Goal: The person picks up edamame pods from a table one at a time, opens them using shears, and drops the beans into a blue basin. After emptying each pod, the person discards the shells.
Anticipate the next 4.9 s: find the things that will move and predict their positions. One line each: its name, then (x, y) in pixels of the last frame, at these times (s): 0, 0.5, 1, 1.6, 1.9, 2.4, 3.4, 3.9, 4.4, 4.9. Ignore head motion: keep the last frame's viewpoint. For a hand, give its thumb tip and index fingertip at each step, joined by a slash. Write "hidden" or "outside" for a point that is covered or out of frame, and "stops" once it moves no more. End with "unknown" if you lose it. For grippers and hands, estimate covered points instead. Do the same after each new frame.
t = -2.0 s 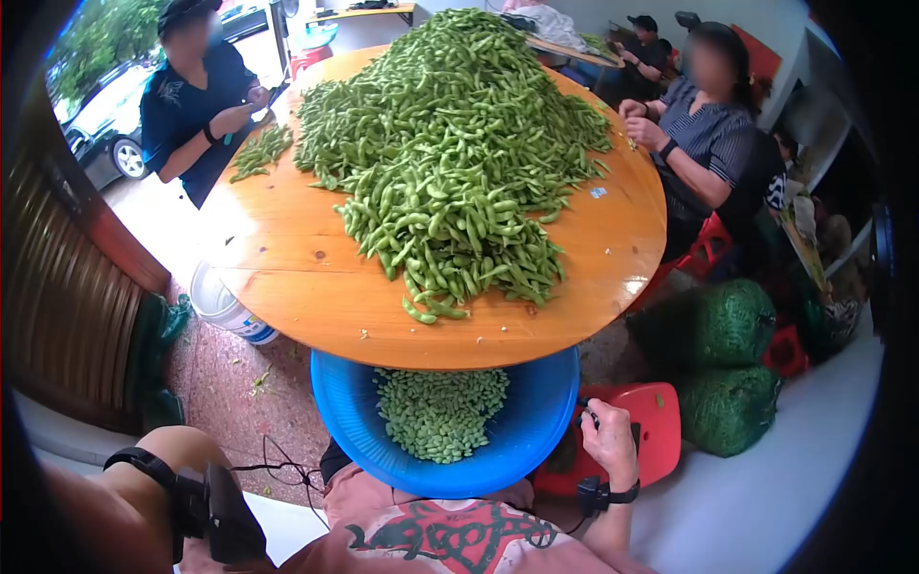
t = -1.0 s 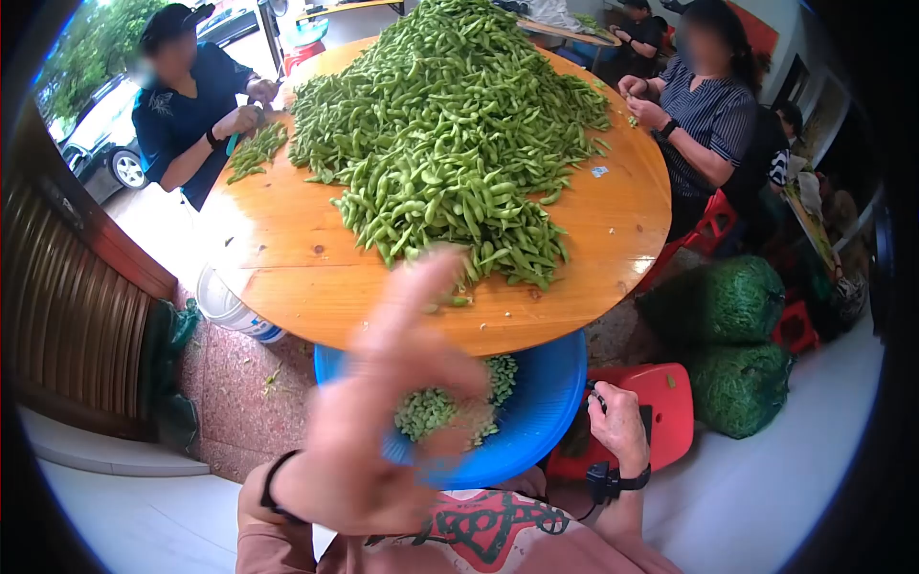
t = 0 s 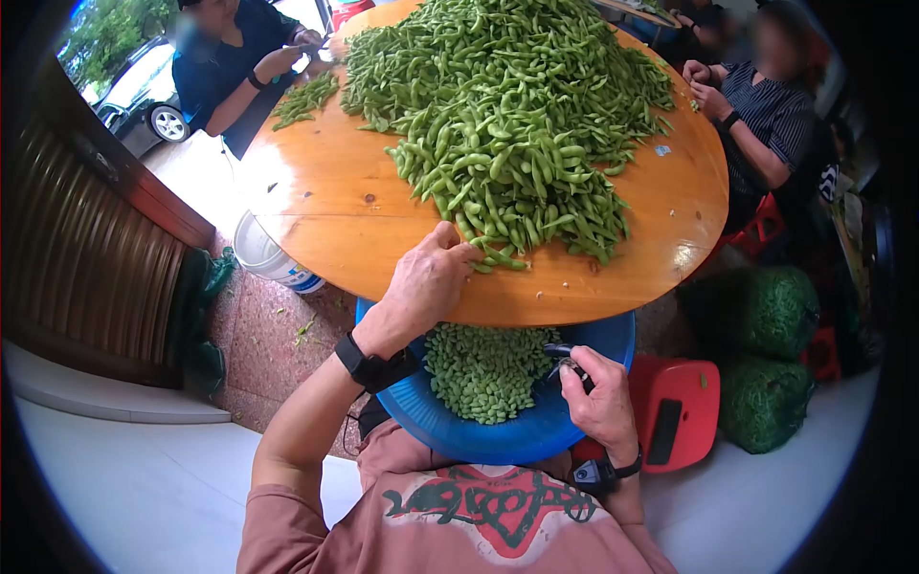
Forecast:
small black shears: (566, 360) (545, 340) (539, 339) (546, 358) (541, 355) (529, 366) (568, 355) (659, 349) (669, 360) (562, 343)
green edamame pod: (478, 265) (527, 340) (526, 331) (524, 353) (513, 351) (501, 360) (541, 348) (634, 336) hidden hidden
green edamame pod: (508, 263) (508, 263) (508, 263) (508, 263) (508, 263) (508, 263) (508, 263) (508, 263) (515, 256) (553, 334)
left hand: (464, 269)/(474, 255) (519, 356)/(512, 348) (516, 346)/(514, 340) (521, 360)/(518, 338) (526, 361)/(523, 341) (505, 364)/(510, 350) (511, 368)/(536, 348) (512, 345)/(520, 341) (504, 274)/(516, 259) (538, 346)/(534, 337)
right hand: (567, 370)/(569, 364) (537, 343)/(528, 335) (545, 347)/(530, 348) (552, 353)/(541, 362) (533, 361)/(525, 367) (520, 371)/(516, 373) (562, 355)/(557, 362) (651, 352)/(645, 363) (664, 358)/(660, 359) (554, 351)/(545, 350)

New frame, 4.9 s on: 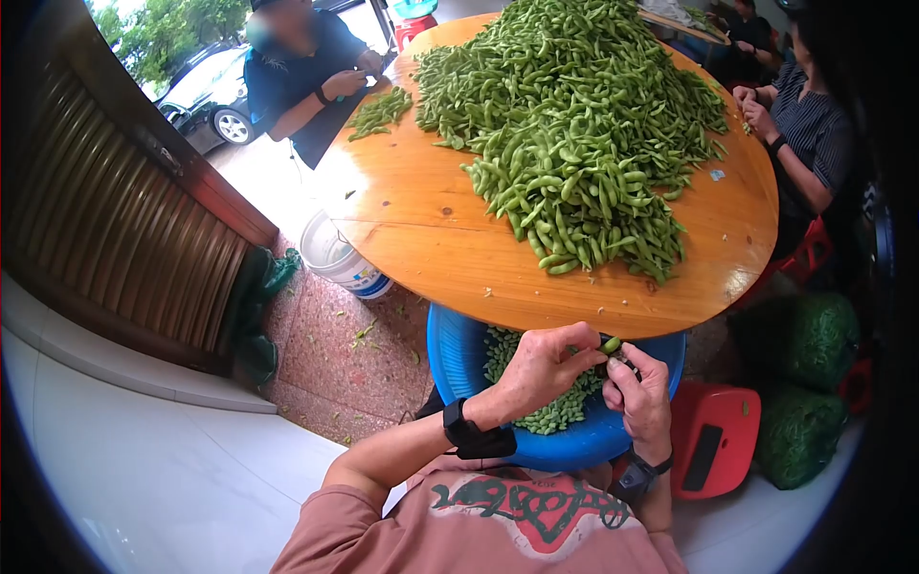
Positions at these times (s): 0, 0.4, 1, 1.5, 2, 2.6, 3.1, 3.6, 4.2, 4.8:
small black shears: (617, 354) (617, 356) (614, 364) (610, 375) (607, 370) (608, 369) (599, 374) (596, 366) (595, 359) (677, 367)
green edamame pod: (610, 346) (608, 355) (604, 356) (591, 371) (579, 366) (591, 375) (588, 382) (581, 371) (580, 361) (651, 373)
left hand: (596, 356)/(593, 348) (598, 365)/(589, 358) (592, 364)/(587, 359) (598, 379)/(591, 365) (579, 368)/(587, 351) (586, 381)/(584, 378) (586, 389)/(574, 390) (580, 370)/(576, 384) (575, 372)/(581, 375) (566, 383)/(571, 378)
right hand: (611, 362)/(602, 361) (611, 365)/(604, 367) (608, 372)/(604, 373) (598, 380)/(594, 380) (604, 382)/(601, 379) (603, 381)/(604, 389) (602, 385)/(593, 382) (594, 376)/(590, 376) (594, 370)/(594, 370) (670, 375)/(667, 377)

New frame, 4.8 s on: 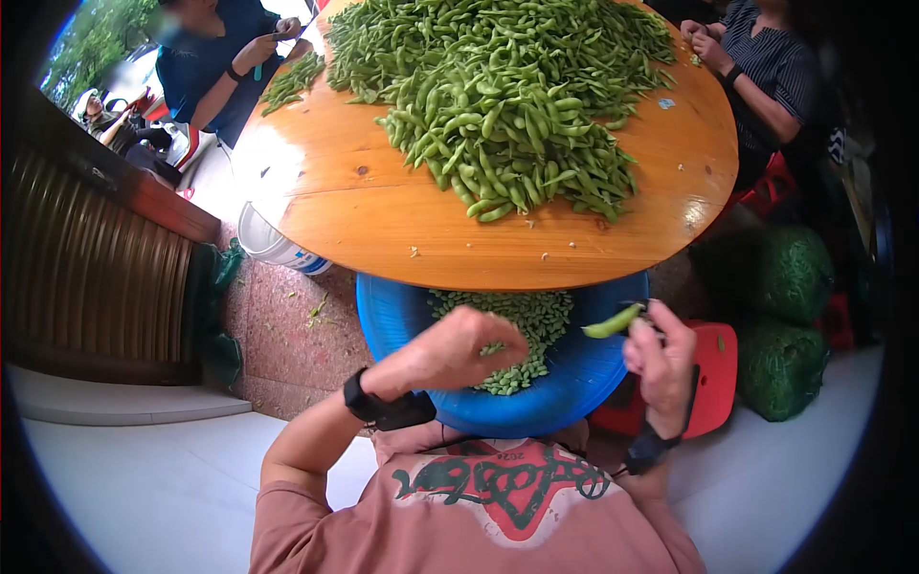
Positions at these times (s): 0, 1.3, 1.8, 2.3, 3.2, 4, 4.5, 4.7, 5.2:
small black shears: (642, 314) (553, 307) (551, 320) (532, 313) (556, 324) (594, 301) (552, 304) (553, 311) (549, 326)
green edamame pod: (485, 207) (546, 300) (531, 314) (518, 308) (530, 325) hidden hidden hidden hidden
green edamame pod: (497, 214) (497, 214) (497, 214) (497, 214) (497, 214) (547, 263) (554, 293) (553, 298) (541, 325)
left hand: (515, 344)/(520, 338) (535, 313)/(526, 306) (536, 321)/(534, 311) (519, 313)/(541, 299) (524, 335)/(535, 337) (522, 283)/(523, 273) (530, 315)/(528, 305) (523, 315)/(523, 308) (543, 331)/(532, 320)
right hand: (635, 324)/(631, 326) (558, 308)/(543, 305) (545, 333)/(543, 322) (529, 332)/(531, 317) (551, 328)/(543, 335) (599, 313)/(590, 317) (557, 311)/(546, 311) (553, 317)/(540, 315) (544, 337)/(538, 333)

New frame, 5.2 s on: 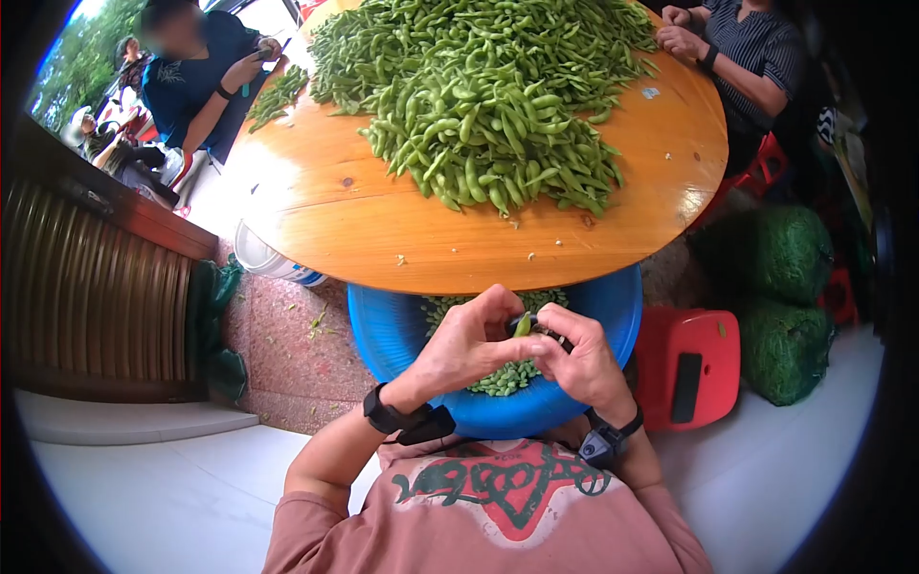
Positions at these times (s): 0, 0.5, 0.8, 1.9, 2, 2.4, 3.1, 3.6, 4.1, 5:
small black shears: (537, 326) (528, 324) (511, 318) (555, 325) (557, 325) (548, 335) (551, 323) (646, 319) (674, 335) (551, 289)
green edamame pod: (523, 327) (507, 323) (496, 319) (530, 323) (535, 325) (525, 334) (522, 324) (625, 319) hidden hidden
left hand: (531, 331)/(521, 321) (504, 324)/(524, 309) (512, 353)/(513, 339) (529, 346)/(518, 353) (528, 348)/(518, 357) (536, 365)/(509, 355) (522, 341)/(530, 367) (512, 375)/(523, 368) (473, 190)/(459, 178) (525, 296)/(522, 299)
right hand: (533, 337)/(526, 334) (524, 335)/(523, 324) (518, 334)/(513, 323) (537, 331)/(535, 330) (538, 334)/(537, 332) (534, 341)/(530, 333) (532, 336)/(530, 332) (633, 328)/(633, 324) (669, 332)/(675, 336) (554, 298)/(537, 295)

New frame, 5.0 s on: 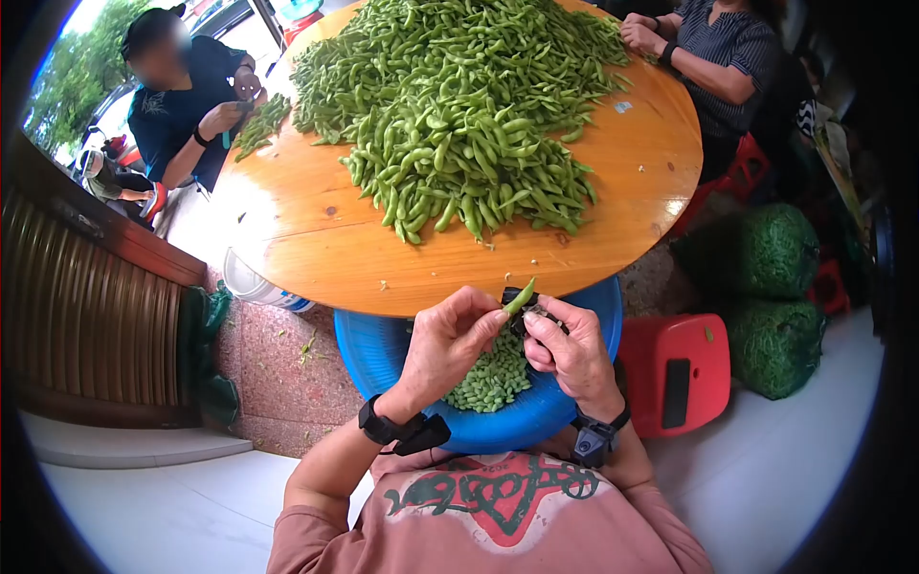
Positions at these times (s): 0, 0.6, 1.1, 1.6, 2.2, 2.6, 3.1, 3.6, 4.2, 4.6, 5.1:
small black shears: (526, 307) (524, 328) (515, 337) (498, 332) (525, 341) (566, 337) (658, 346) (519, 313) (522, 335) stops
green edamame pod: (520, 298) (518, 325) (498, 335) (484, 330) (508, 334) (538, 338) hidden hidden hidden hidden hidden
green edamame pod: hidden hidden hidden hidden hidden hidden hidden (517, 304) (521, 333) (516, 331) (513, 327)
left hand: (501, 315)/(499, 317) (504, 332)/(508, 330) (495, 331)/(509, 332) (489, 338)/(507, 332) (499, 341)/(508, 350) (501, 360)/(513, 347) (459, 234)/(484, 221) (497, 324)/(494, 315) (517, 349)/(517, 321) (504, 351)/(507, 318) (493, 349)/(504, 307)
right hand: (529, 315)/(513, 313) (525, 340)/(513, 340) (512, 346)/(513, 338) (495, 356)/(497, 341) (522, 341)/(517, 344) (557, 344)/(554, 347) (657, 349)/(655, 336) (525, 321)/(509, 317) (529, 340)/(516, 342) (518, 345)/(513, 344) (515, 345)/(515, 337)

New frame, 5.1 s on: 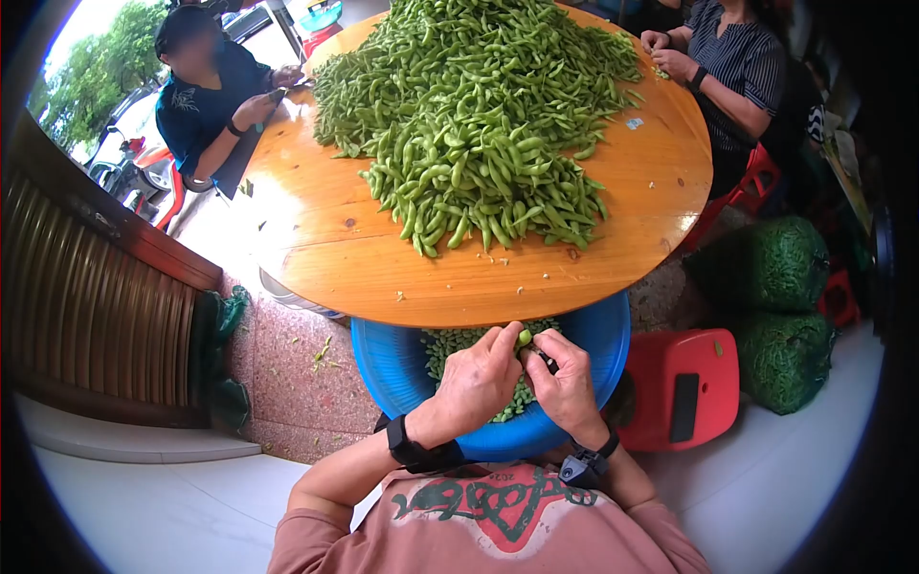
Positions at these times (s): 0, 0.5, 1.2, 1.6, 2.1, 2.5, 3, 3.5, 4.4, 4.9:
small black shears: (537, 350) (564, 336) (535, 348) (527, 364) (651, 373) (631, 339) (542, 337) (536, 346) (543, 340) (669, 351)
green edamame pod: (524, 339) (521, 337) (527, 360) (517, 370) (632, 377) hidden hidden hidden hidden hidden
left hand: (505, 359)/(516, 320) (513, 345)/(518, 339) (517, 366)/(523, 367) (515, 375)/(495, 381) (495, 365)/(499, 359) (463, 247)/(456, 237) (521, 349)/(513, 349) (527, 366)/(515, 368) (510, 361)/(525, 365) (441, 215)/(449, 206)
right hand: (526, 356)/(526, 348) (555, 351)/(553, 341) (541, 361)/(533, 361) (529, 374)/(533, 369) (652, 378)/(647, 368) (632, 347)/(632, 346) (539, 350)/(529, 348) (539, 356)/(532, 354) (546, 353)/(541, 346) (668, 358)/(667, 348)

